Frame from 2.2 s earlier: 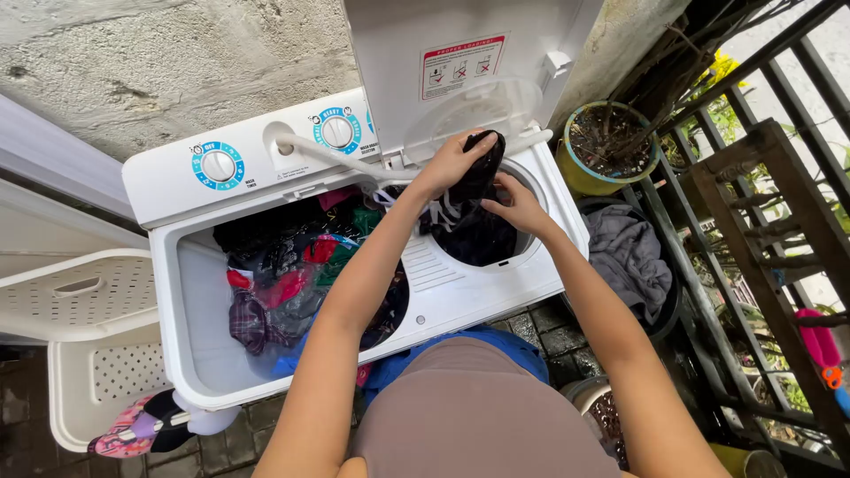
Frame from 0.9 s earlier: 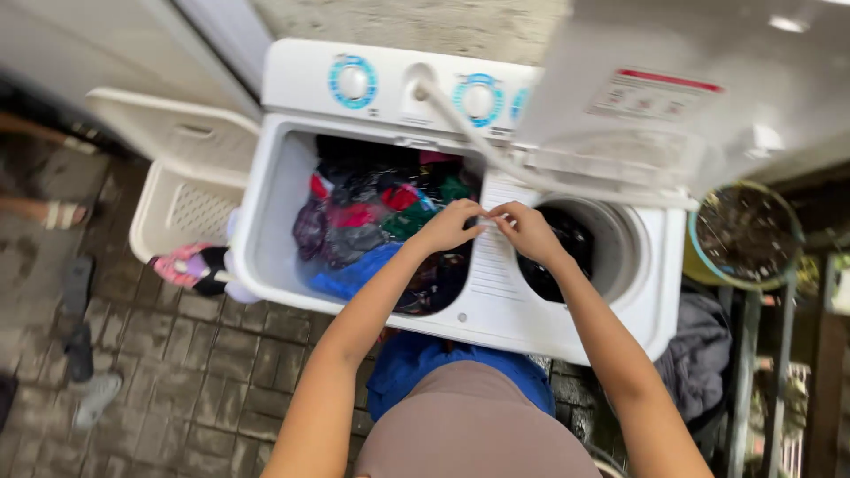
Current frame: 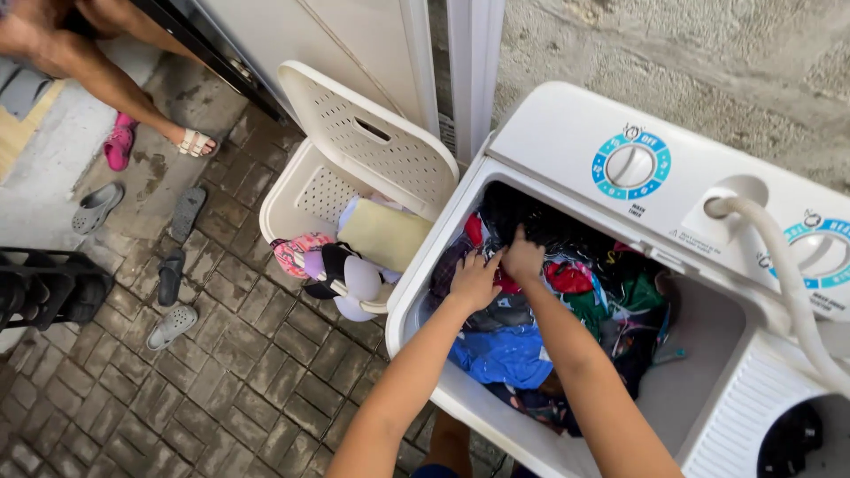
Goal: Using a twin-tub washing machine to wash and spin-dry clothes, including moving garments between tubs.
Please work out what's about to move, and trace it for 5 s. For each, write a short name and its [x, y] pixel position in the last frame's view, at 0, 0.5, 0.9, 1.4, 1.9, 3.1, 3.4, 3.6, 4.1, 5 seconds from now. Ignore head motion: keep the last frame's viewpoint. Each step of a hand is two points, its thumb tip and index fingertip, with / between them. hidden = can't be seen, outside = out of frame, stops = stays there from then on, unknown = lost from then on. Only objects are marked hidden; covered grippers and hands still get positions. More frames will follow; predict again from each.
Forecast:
plain black garment: [521, 223] [526, 262] [574, 236] [742, 295] [581, 288] [601, 282] [600, 291] [599, 272] [561, 301] outside
left hand: [499, 291]/[497, 251] [489, 320]/[510, 294] [588, 291]/[538, 204] [569, 274]/[576, 237] [581, 286]/[627, 239] [554, 222]/[583, 211] [584, 239]/[599, 237] [564, 204]/[596, 227] [607, 257]/[604, 276] outside
right hand: [503, 247]/[524, 221] [498, 330]/[502, 315] [590, 224]/[573, 213] outside [561, 326]/[608, 278] [624, 344]/[650, 278] [654, 277]/[619, 260] [647, 264]/[654, 251] [548, 321]/[576, 310] outside

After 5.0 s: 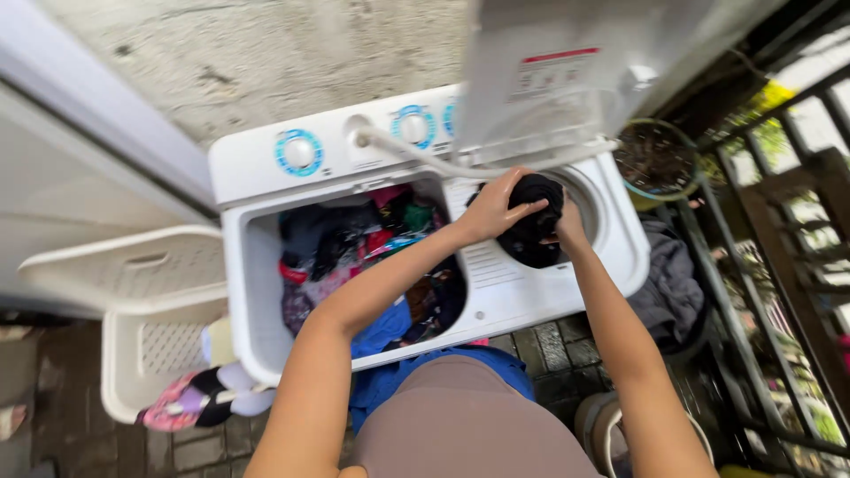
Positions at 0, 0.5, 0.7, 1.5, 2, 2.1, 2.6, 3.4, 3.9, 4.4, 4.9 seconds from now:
plain black garment: [534, 210] [587, 169] [594, 173] [557, 185] [586, 195] [583, 180] [570, 167] [534, 211] [522, 247] [509, 269] [520, 263]
left hand: [541, 202]/[528, 170] [622, 145]/[608, 121] [582, 170]/[571, 157] [568, 157]/[569, 162] [528, 166]/[509, 178] [537, 148]/[509, 166] [538, 138]/[535, 141] [516, 250]/[493, 240] [511, 261]/[502, 228] [514, 287]/[494, 239] [510, 270]/[503, 263]
right hand: [560, 184]/[551, 188] [601, 179]/[614, 151] [626, 168]/[630, 142] [587, 176]/[579, 190] [679, 148]/[675, 172] [688, 141]/[669, 160] [626, 149]/[612, 135] [584, 219]/[585, 206] [527, 246]/[526, 224] [504, 266]/[498, 240] [517, 262]/[512, 244]

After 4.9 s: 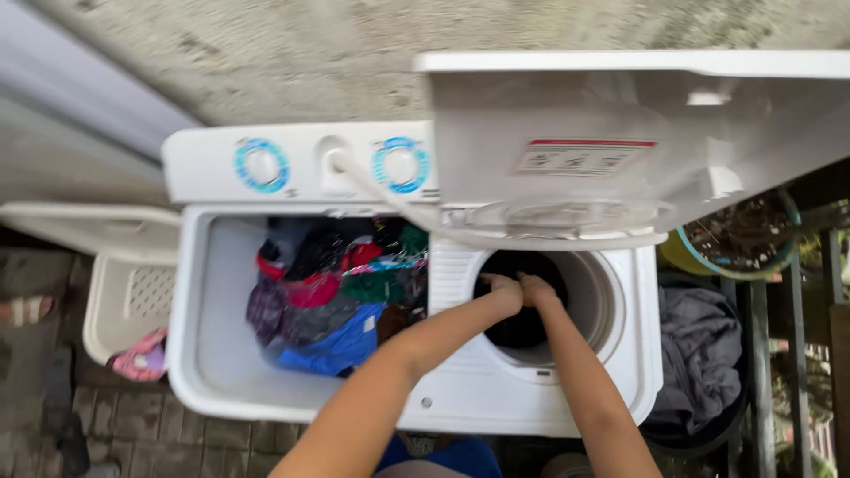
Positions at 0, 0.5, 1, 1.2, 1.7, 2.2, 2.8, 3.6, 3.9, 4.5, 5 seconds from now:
plain black garment: [518, 299] [503, 272] stops
black garment with yellow print: [323, 247] [323, 247] [323, 242] [301, 230] [176, 247] [194, 240] [278, 244] [251, 245] [260, 249] [228, 257] [233, 242]
left hand: [501, 308]/[497, 297] [338, 270]/[330, 244] [341, 275]/[332, 265] [339, 267]/[336, 268] [265, 248]/[189, 223] [291, 260]/[246, 222] [271, 255]/[253, 214] [227, 233]/[253, 218] [206, 237]/[244, 217] [198, 259]/[214, 213] [193, 211]/[238, 209]
right hand: [515, 296]/[518, 273] [354, 265]/[357, 253] [349, 271]/[341, 251] [331, 273]/[318, 238] [206, 232]/[189, 215] [168, 227]/[162, 228] [334, 208]/[322, 224] [261, 197]/[244, 218] [297, 205]/[277, 213] [280, 220]/[253, 235] [252, 207]/[253, 202]

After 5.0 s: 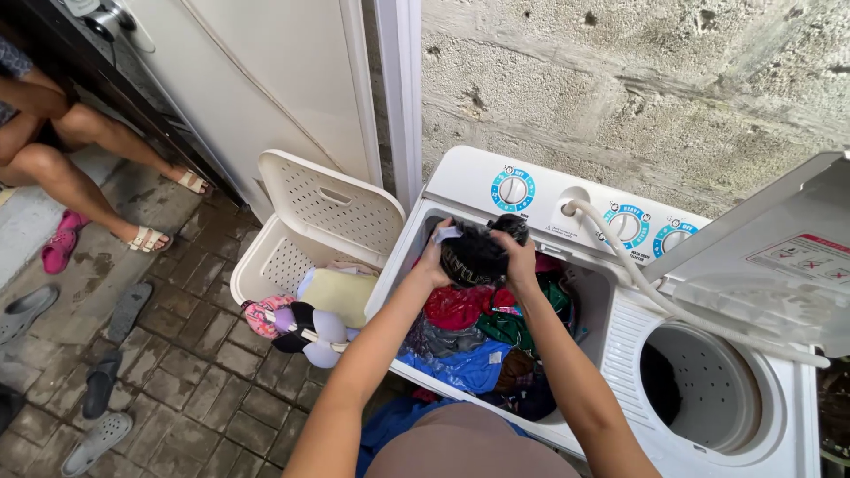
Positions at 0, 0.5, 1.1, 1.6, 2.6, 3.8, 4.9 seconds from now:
black garment with yellow print: [475, 252] [462, 273] [443, 278] [595, 296] [737, 393] [763, 365] [714, 366]
left hand: [447, 217]/[475, 231] [495, 251]/[497, 260] [470, 256]/[457, 256] [582, 272]/[577, 248] [732, 370]/[717, 340] [783, 344]/[776, 309] [749, 315]/[726, 304]
right hand: [499, 233]/[492, 230] [446, 303]/[453, 280] [442, 299]/[430, 284] [632, 294]/[607, 292] [809, 399]/[818, 383] [801, 346]/[801, 338] [781, 349]/[761, 344]

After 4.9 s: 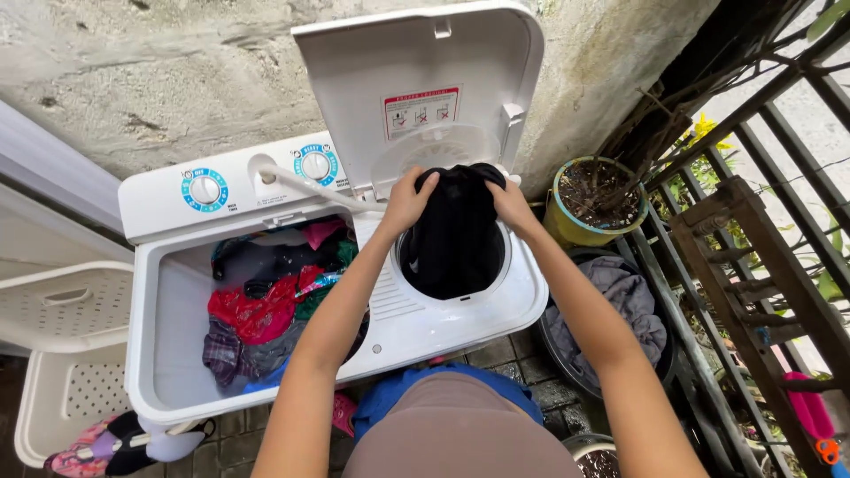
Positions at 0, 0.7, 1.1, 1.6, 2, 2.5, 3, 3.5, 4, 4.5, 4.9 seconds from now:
black garment with yellow print: [454, 226] [446, 248] [455, 244] stops
small black cloth: hidden hidden hidden [277, 276] [277, 276] [282, 295] [279, 241] [308, 285] [304, 289] [293, 289] [306, 296]
left hand: [437, 176]/[427, 176] [437, 240]/[426, 227] [446, 286]/[438, 263] [354, 295]/[332, 264] [283, 319]/[266, 300] [297, 315]/[284, 307] [298, 264]/[284, 252] [290, 266]/[274, 262] [269, 255]/[266, 257] [291, 262]/[282, 260] [286, 288]/[278, 284]
right hand: [484, 182]/[478, 184] [466, 226]/[466, 215] [474, 271]/[470, 254] [353, 284]/[352, 272] [299, 293]/[305, 280] [286, 301]/[292, 295] [275, 227]/[274, 224] [320, 266]/[319, 264] [315, 287]/[324, 276] [298, 283]/[293, 276] [313, 286]/[326, 281]

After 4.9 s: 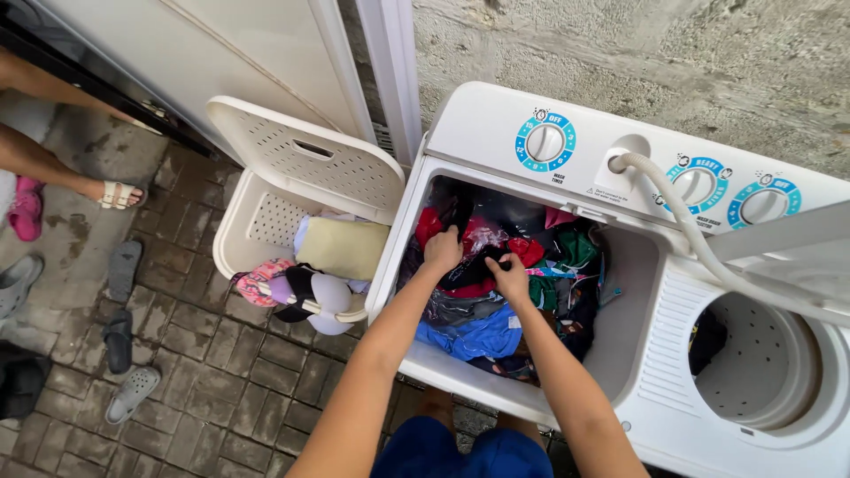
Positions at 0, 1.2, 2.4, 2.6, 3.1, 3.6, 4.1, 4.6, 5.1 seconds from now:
small black cloth: [478, 266] [524, 246] hidden hidden [563, 258] [558, 255] [553, 253] stops
brown garment: [454, 219] [478, 288] [551, 235] [528, 227] [499, 237] [485, 237] [521, 283] [486, 277] [494, 283]
left hand: [461, 242]/[454, 232] [489, 326]/[450, 226] [564, 279]/[554, 227] [479, 243]/[495, 205] [438, 243]/[464, 232] [428, 212]/[461, 200] [475, 257]/[508, 246] [453, 244]/[484, 232] [469, 247]/[499, 238]
right hand: [490, 259]/[502, 261] [520, 255]/[518, 245] [479, 259]/[489, 224] [521, 226]/[521, 202] [567, 244]/[556, 222] [528, 311]/[564, 259] [545, 266]/[523, 239] [534, 250]/[531, 247] [525, 245]/[522, 256]

